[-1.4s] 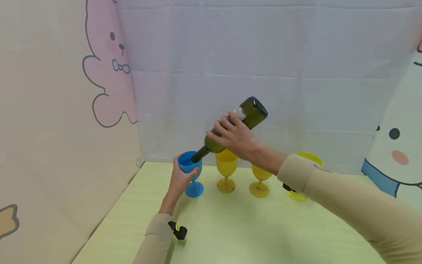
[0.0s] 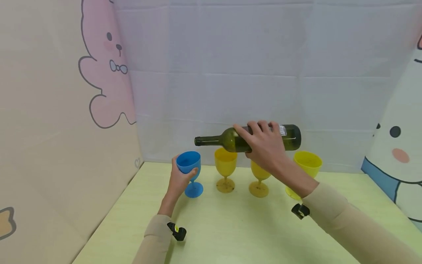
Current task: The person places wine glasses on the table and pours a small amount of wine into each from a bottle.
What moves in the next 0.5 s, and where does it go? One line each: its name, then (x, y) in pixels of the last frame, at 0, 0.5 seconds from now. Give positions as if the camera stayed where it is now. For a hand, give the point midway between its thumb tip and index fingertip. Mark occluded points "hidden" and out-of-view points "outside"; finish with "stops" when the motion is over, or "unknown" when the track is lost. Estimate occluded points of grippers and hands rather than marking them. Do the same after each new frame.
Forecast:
green glass wine bottle: (252, 139) (267, 138)
right hand: (239, 139) (254, 137)

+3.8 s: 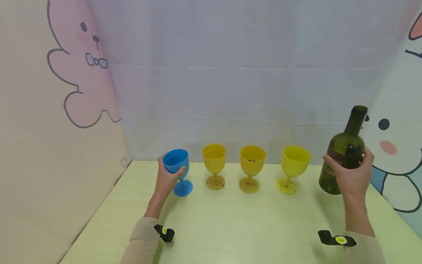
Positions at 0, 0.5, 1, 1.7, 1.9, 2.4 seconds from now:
green glass wine bottle: (344, 154) (342, 158) stops
right hand: (342, 150) (340, 155) (339, 159) (339, 160) (339, 160) (342, 162)

